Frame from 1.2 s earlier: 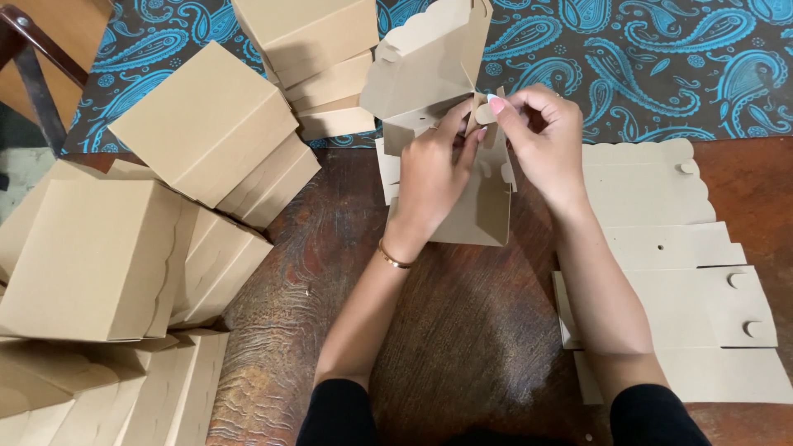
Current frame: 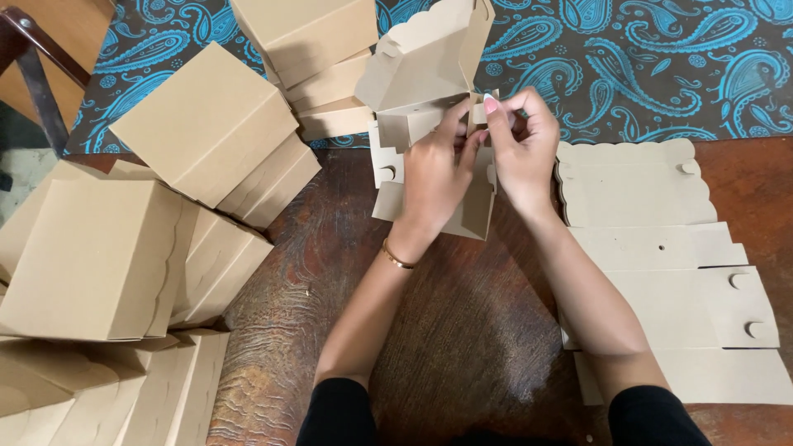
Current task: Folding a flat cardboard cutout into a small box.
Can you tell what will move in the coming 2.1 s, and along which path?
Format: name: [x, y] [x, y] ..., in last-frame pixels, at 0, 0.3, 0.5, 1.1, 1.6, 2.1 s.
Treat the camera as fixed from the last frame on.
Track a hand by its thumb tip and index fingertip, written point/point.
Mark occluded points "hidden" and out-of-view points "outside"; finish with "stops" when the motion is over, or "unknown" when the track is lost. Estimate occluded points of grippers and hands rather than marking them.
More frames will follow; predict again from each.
partly folded cardboard box: [431, 128] [428, 128] [430, 126] [425, 139] [482, 120] [514, 121]
left hand: [483, 133]/[470, 101] [479, 135]/[469, 102] [477, 137]/[471, 103] [471, 137]/[478, 108] [451, 132]/[461, 94] [401, 97]/[399, 105]
right hand: [495, 104]/[494, 120] [498, 102]/[497, 115] [503, 98]/[498, 117] [483, 95]/[474, 88] [545, 68]/[521, 68] [629, 53]/[598, 35]

